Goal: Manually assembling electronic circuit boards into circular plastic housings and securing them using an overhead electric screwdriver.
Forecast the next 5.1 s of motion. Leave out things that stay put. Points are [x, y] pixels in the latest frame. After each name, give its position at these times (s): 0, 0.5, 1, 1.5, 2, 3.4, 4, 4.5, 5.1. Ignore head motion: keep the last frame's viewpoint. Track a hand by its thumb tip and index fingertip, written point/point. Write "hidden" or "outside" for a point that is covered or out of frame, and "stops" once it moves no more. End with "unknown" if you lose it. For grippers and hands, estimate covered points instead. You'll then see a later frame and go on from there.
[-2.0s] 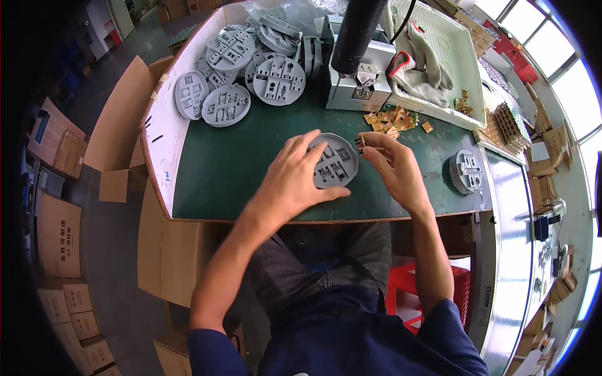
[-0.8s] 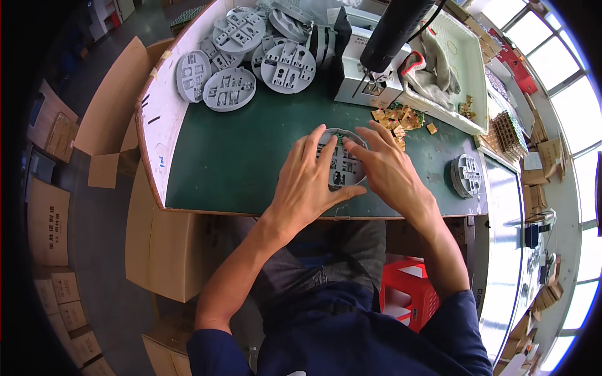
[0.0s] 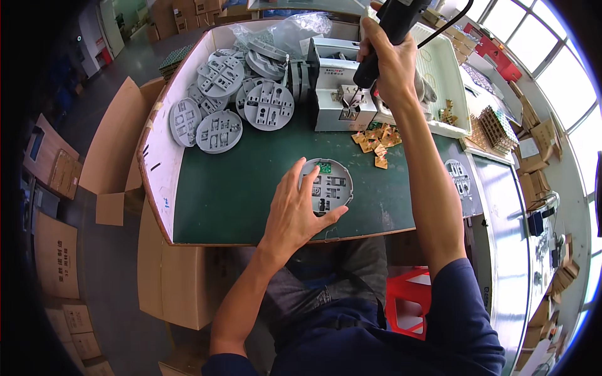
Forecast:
black electric screwdriver: [388, 36] [390, 68] [368, 79] [352, 84] [367, 66] [343, 24] stops
round gray plastic housing: [325, 185] [329, 183] [328, 182] [328, 181] [337, 204] [471, 174] [506, 224] [523, 250] [523, 250]
stack of round gray housings: [456, 179] [456, 179] [456, 179] [456, 179] [456, 179] [453, 179] [499, 227] [515, 251] [515, 251]
round gray plastic housing: [269, 106] [269, 106] [269, 106] [269, 106] [269, 106] [269, 106] [268, 107] [269, 129] [308, 185]
right hand: [366, 23]/[365, 15] [352, 69]/[351, 48] [329, 90]/[327, 68] [311, 102]/[324, 101] [323, 72]/[333, 50] [439, 195]/[453, 150] [496, 232]/[517, 205] [381, 168]/[384, 155] [388, 163]/[388, 157]

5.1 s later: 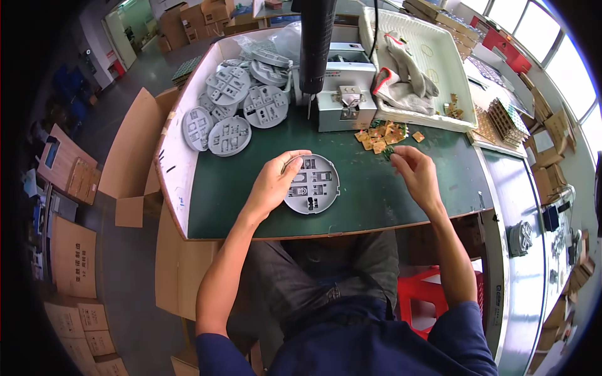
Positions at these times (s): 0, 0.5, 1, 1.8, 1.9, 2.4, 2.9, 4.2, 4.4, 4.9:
black electric screwdriver: [316, 38] [316, 38] [316, 38] [316, 38] [316, 38] [316, 38] [316, 38] [372, 55] [367, 74] [352, 83]
round gray plastic housing: [311, 184] [331, 193] [331, 193] [331, 193] [325, 189] [330, 189] stops
small green circuit board: [388, 152] [351, 170] [352, 172] [348, 175] [348, 160] [328, 169] stops
left hand: [302, 161]/[306, 157] [352, 180]/[351, 164] [346, 184]/[347, 169] [333, 196]/[326, 174] [332, 201]/[314, 164] [348, 216]/[313, 162] [344, 215]/[318, 170] stops
right hand: [390, 159]/[390, 153] [358, 174]/[349, 169] [353, 184]/[352, 160] [348, 191]/[340, 173] [351, 173]/[348, 154] [339, 175]/[329, 158] [349, 170]/[336, 148] [346, 48]/[347, 36] [335, 80]/[336, 59] [315, 100]/[317, 78]

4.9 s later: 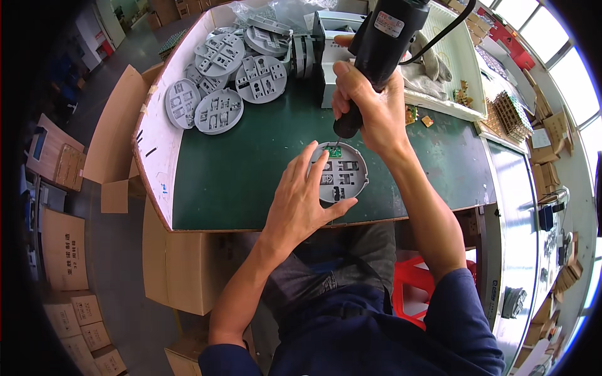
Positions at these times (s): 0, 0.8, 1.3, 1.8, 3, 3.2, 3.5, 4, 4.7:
black electric screwdriver: [380, 55] [358, 53] [384, 9] [352, 6] stops
round gray plastic housing: [338, 172] [338, 172] [323, 168] [418, 149] [457, 165] stops
small green circuit board: [333, 151] [333, 151] [318, 138] hidden hidden hidden hidden hidden hidden
small green circuit board: hidden hidden hidden hidden [387, 128] [390, 130] [379, 159] [365, 166] [380, 184]
left hand: [352, 201]/[322, 152] [350, 199]/[324, 151] [341, 202]/[295, 131] [274, 138]/[254, 108] [279, 164]/[298, 156] [308, 167]/[314, 143] [360, 165]/[366, 157] [363, 173]/[362, 161] [365, 190]/[369, 180]
right hand: [331, 70]/[331, 46] [313, 76]/[319, 62] [383, 47]/[378, 30] [424, 149]/[412, 113] [385, 134]/[387, 115] [386, 138]/[388, 119] [378, 168]/[385, 142] [370, 184]/[372, 159] [375, 192]/[369, 169]

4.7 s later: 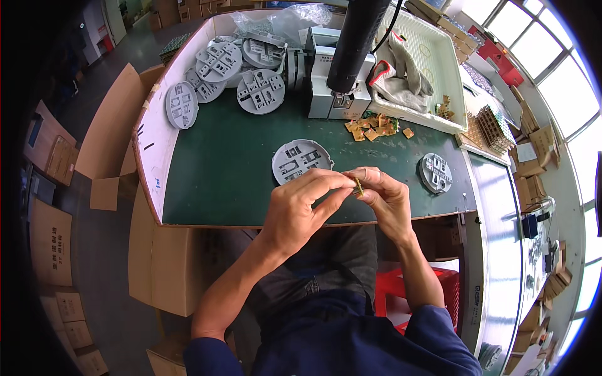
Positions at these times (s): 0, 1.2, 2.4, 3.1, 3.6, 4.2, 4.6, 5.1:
black electric screwdriver: [356, 39] [356, 39] [384, 19] [343, 55] [327, 67] [315, 65] [354, 26] [336, 1]
round gray plastic housing: [302, 165] [301, 171] [305, 174] [307, 173] [306, 173] [304, 172] [294, 168] [326, 200]
small green circuit board: [358, 185] [295, 152] [302, 155] [302, 155] [302, 155] [302, 155] [287, 144] [322, 176]
left hand: [345, 192]/[348, 182] [311, 199]/[282, 139] [314, 203]/[291, 154] [316, 202]/[293, 151] unknown
right hand: [355, 195]/[349, 173] [311, 158]/[301, 141] [355, 15]/[363, 8] [303, 70]/[310, 45] [292, 87]/[299, 73] [282, 88]/[289, 73] [322, 47]/[332, 30] [357, 176]/[306, 173]

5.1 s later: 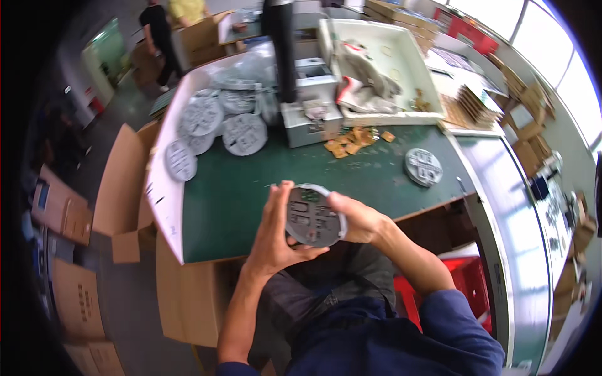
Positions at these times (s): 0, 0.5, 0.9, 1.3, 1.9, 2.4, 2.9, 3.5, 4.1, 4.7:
round gray plastic housing: [314, 216] [422, 158] [430, 163] stops
round gray plastic housing: [181, 161] [184, 155] [191, 162] [239, 179] [279, 187] [300, 191] stops
small green circuit board: hidden hidden hidden hidden hidden [362, 161] [318, 166] [318, 178] [327, 187] [322, 190]
left hand: [324, 245]/[287, 184] [186, 161]/[170, 144] [180, 167]/[166, 152] [222, 184]/[216, 170] [264, 194]/[257, 175] [284, 193]/[275, 174] [309, 174]/[318, 161] [316, 192]/[314, 182] [316, 195]/[315, 185] [313, 201]/[310, 191]
right hand: [335, 190]/[297, 197] [412, 177]/[419, 134] [425, 183]/[426, 143] [361, 150]/[359, 128] [356, 162]/[353, 156] [362, 157]/[358, 141] [321, 180]/[317, 151] [320, 197]/[313, 169] [328, 196]/[320, 176] [324, 202]/[316, 188]

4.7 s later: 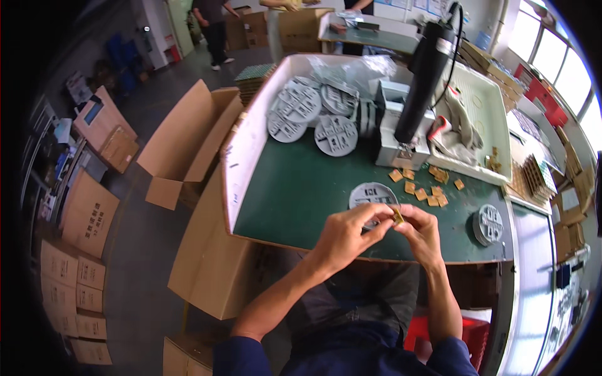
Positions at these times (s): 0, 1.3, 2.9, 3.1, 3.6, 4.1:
black electric screwdriver: [424, 80] [424, 80] [432, 95] [429, 114] [409, 120] [403, 123]
small green circuit board: [397, 215] [371, 189] stops
left hand: [386, 222]/[386, 213] [381, 233]/[361, 179] [381, 235]/[364, 190] stops
right hand: [391, 227]/[388, 210] [375, 196]/[372, 181] [413, 86]/[416, 72] [400, 116]/[405, 92] [381, 128]/[382, 106] [372, 135]/[377, 119]

